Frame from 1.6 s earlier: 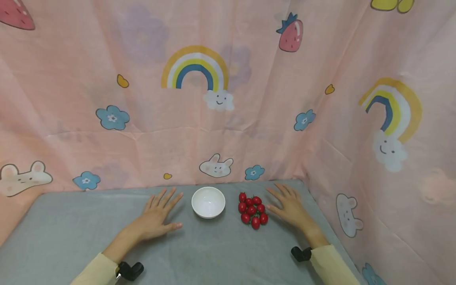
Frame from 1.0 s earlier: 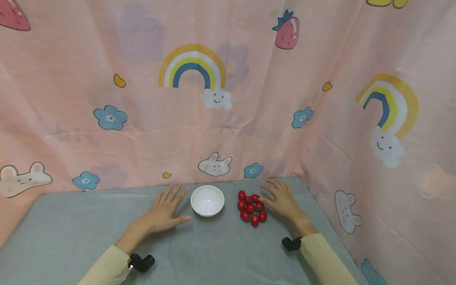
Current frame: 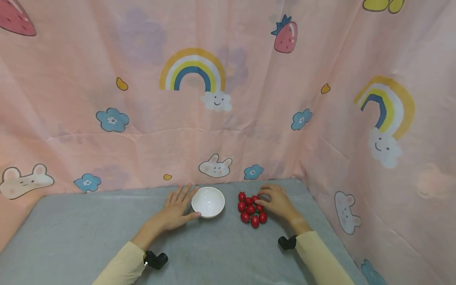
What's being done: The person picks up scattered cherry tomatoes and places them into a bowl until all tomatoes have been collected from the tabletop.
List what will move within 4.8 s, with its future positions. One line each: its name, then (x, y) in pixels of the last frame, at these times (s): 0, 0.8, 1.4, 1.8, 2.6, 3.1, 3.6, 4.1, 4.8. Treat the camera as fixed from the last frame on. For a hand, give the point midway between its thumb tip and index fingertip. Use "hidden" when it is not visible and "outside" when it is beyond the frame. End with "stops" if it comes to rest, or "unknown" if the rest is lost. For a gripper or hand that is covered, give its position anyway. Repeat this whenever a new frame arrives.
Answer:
red cherry tomato: (255, 199) (255, 199) (257, 196) (258, 194) (255, 192) (251, 191) (244, 192) (236, 192) (225, 192)
right hand: (263, 198) (263, 199) (264, 197) (265, 195) (262, 194) (258, 193) (251, 192) (243, 192) (231, 192)

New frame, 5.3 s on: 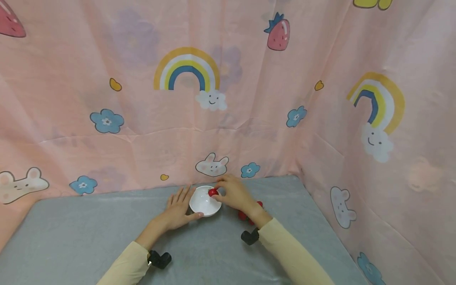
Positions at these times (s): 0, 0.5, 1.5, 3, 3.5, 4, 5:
red cherry tomato: (213, 192) (209, 195) (205, 201) stops
right hand: (220, 192) (216, 195) (215, 195) (243, 194) (246, 200) (246, 200) (252, 198)

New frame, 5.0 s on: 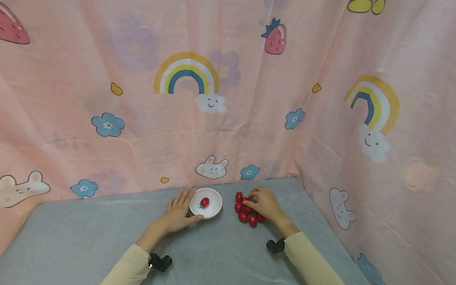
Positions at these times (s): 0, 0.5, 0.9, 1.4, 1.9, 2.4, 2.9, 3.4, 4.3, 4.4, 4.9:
red cherry tomato: (246, 199) (246, 200) (247, 197) (243, 197) (234, 195) (220, 195) (214, 199) (213, 201) (207, 211) stops
right hand: (252, 200) (252, 201) (253, 199) (249, 198) (239, 195) (226, 196) (220, 199) (219, 201) (219, 201) (219, 201) (226, 194)

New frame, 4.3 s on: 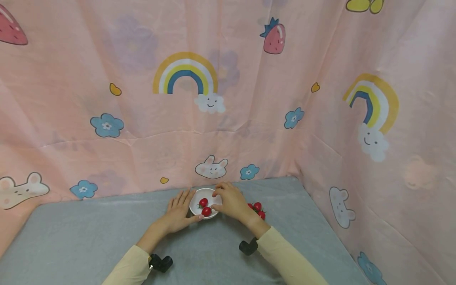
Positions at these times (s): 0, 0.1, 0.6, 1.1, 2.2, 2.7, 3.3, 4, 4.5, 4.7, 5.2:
right hand: (219, 201) (219, 201) (225, 194) (236, 188) (244, 195) (245, 195) (245, 196) (246, 197) (245, 195) (245, 194) (242, 192)

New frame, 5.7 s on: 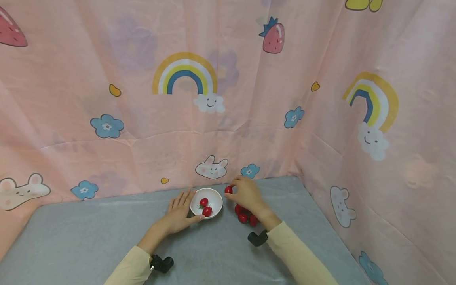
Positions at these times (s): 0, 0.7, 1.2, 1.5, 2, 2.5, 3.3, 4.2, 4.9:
red cherry tomato: (229, 190) (217, 193) (215, 196) (214, 198) (214, 199) (214, 200) (212, 206) stops
right hand: (234, 191) (222, 193) (219, 196) (218, 197) (218, 198) (218, 199) (218, 199) (230, 193) (241, 199)

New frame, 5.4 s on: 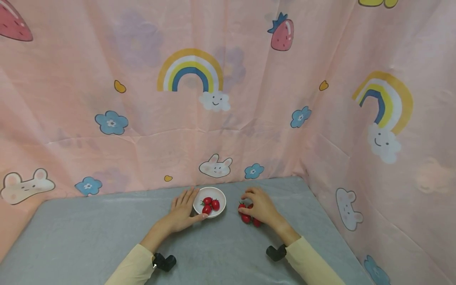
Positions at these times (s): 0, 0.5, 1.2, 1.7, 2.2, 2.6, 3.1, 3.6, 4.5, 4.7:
red cherry tomato: (242, 208) (242, 208) (242, 208) (243, 208) (242, 207) (241, 204) (240, 201) (238, 198) (225, 195) (223, 196)
right hand: (246, 204) (247, 206) (247, 208) (247, 208) (247, 207) (247, 205) (245, 201) (243, 198) (230, 196) (228, 196)

